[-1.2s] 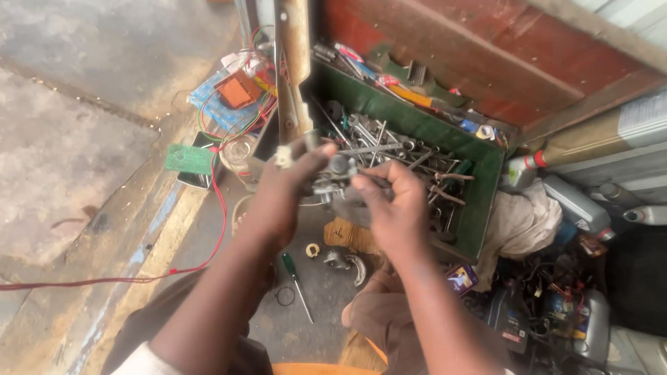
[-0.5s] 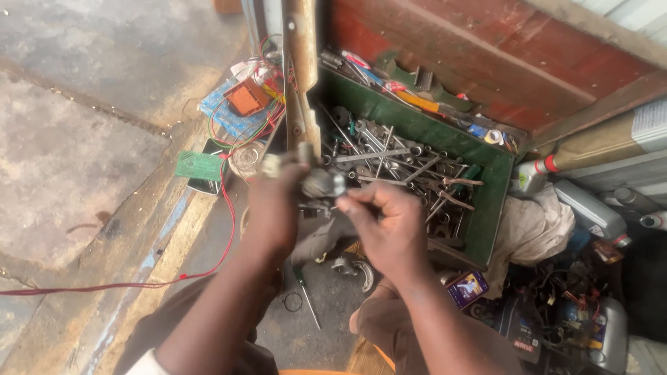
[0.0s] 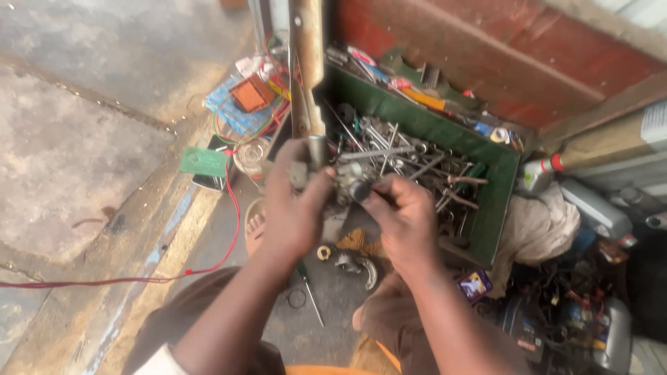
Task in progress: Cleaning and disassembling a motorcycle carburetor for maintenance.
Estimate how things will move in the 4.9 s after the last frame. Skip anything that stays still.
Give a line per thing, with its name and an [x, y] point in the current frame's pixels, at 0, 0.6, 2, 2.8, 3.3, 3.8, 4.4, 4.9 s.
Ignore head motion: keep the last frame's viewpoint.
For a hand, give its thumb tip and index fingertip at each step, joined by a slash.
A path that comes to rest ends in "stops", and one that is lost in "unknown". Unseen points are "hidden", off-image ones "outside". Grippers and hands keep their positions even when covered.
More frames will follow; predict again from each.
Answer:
metal carburetor body: [336, 183] [334, 177] [310, 177] [290, 162] [319, 171] [323, 164] [330, 179] [327, 192]
grey cleaning rag: [348, 217] [349, 228] [359, 208] [317, 233] [329, 222] [320, 228] [352, 205] [335, 243]
left hand: [322, 163]/[326, 152] [348, 160]/[335, 130] [296, 140]/[331, 148] [267, 131]/[286, 126] [288, 131]/[313, 115] [294, 131]/[312, 109] [307, 141]/[331, 148] [312, 152]/[336, 164]
right hand: [358, 196]/[361, 195] [375, 186]/[376, 184] [371, 177]/[376, 159] [336, 230]/[326, 233] [331, 200]/[334, 187] [319, 205]/[318, 199] [359, 182]/[353, 166] [345, 194]/[346, 184]

